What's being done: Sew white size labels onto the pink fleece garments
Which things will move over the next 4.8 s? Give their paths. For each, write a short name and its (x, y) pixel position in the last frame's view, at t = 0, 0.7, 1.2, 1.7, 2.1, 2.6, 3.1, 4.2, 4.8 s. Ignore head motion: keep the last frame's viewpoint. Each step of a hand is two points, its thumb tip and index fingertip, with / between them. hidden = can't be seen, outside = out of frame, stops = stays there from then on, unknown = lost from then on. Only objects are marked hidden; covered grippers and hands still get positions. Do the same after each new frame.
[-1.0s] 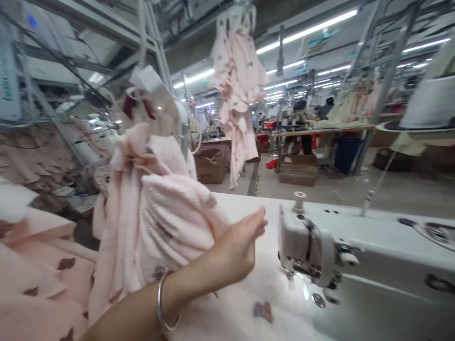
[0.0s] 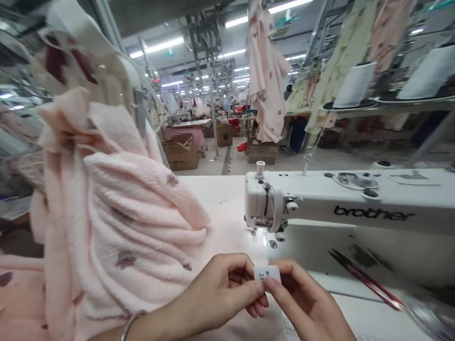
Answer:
pink fleece garment: (132, 223) (132, 223) (152, 235) (157, 237) (159, 238) (160, 237) (159, 237) (159, 239) (162, 230)
white size label: (267, 277) (259, 271) (245, 246) (260, 266) (259, 263) (259, 262) (259, 263) (260, 264) (254, 246)
left hand: (274, 287)/(264, 296) (255, 262)/(250, 268) (243, 240)/(243, 245) (260, 258)/(256, 262) (256, 258)/(253, 263) (254, 257)/(252, 262) (253, 256)/(252, 260) (251, 301)/(262, 272) (245, 279)/(254, 253)
right hand: (271, 279)/(266, 282) (279, 284)/(277, 291) (264, 303)/(259, 278) (269, 285)/(270, 281) (270, 288)/(267, 268) (269, 287)/(266, 268) (269, 287)/(266, 268) (271, 284)/(267, 266) (285, 273)/(260, 249)

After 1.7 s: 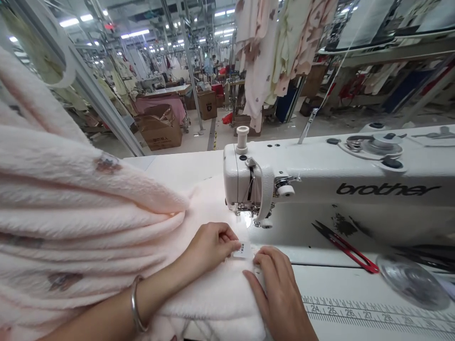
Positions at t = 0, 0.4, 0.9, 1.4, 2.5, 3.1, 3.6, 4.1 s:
pink fleece garment: (117, 237) (121, 236) (122, 236) (122, 235) (121, 239) (126, 226) (127, 225) (129, 223)
white size label: (242, 250) (242, 246) (242, 245) (242, 246) (242, 247) (236, 228) (234, 224) (236, 220)
left hand: (242, 243)/(237, 247) (239, 241)/(236, 246) (236, 240)/(234, 245) (235, 238)/(234, 242) (232, 287)/(244, 255) (227, 265)/(236, 235) (224, 257)/(236, 230) (225, 252)/(236, 229)
right hand: (251, 269)/(252, 264) (252, 271)/(249, 252) (252, 270)/(249, 252) (251, 271)/(248, 252) (254, 267)/(250, 249) (268, 252)/(243, 230) (264, 249)/(240, 228) (267, 253)/(242, 226)

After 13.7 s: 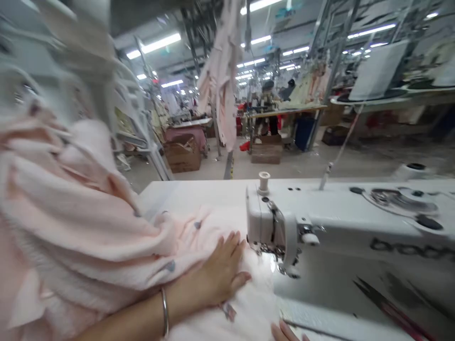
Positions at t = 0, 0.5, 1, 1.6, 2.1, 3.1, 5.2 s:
pink fleece garment: (121, 242) (110, 256) (110, 256) (126, 258) (150, 269) (153, 264) (154, 256)
white size label: hidden hidden outside (247, 275) (263, 294) (262, 292) (256, 270)
left hand: (248, 275)/(249, 245) (161, 142)/(165, 138) outside (246, 277)/(240, 278) (263, 287)/(257, 290) (252, 283)/(256, 274) (243, 299)/(257, 281)

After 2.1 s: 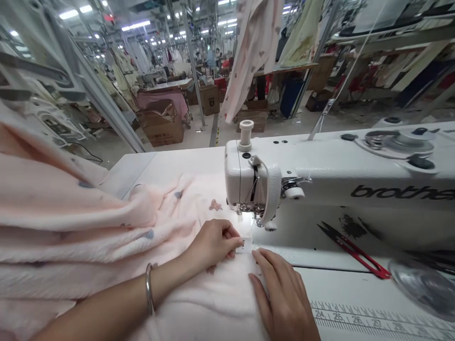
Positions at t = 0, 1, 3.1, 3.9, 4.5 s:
pink fleece garment: (124, 242) (128, 236) (129, 229) (131, 228) (127, 224)
white size label: (243, 245) (242, 244) (237, 227) (236, 222) (237, 218)
left hand: (243, 240)/(238, 243) (233, 238)/(237, 230) (225, 252)/(238, 236) (224, 244)/(237, 227) (225, 230)/(235, 218)
right hand: (255, 275)/(256, 252) (258, 273)/(252, 249) (268, 216)/(258, 214) (268, 250)/(243, 226) (270, 253)/(244, 227)

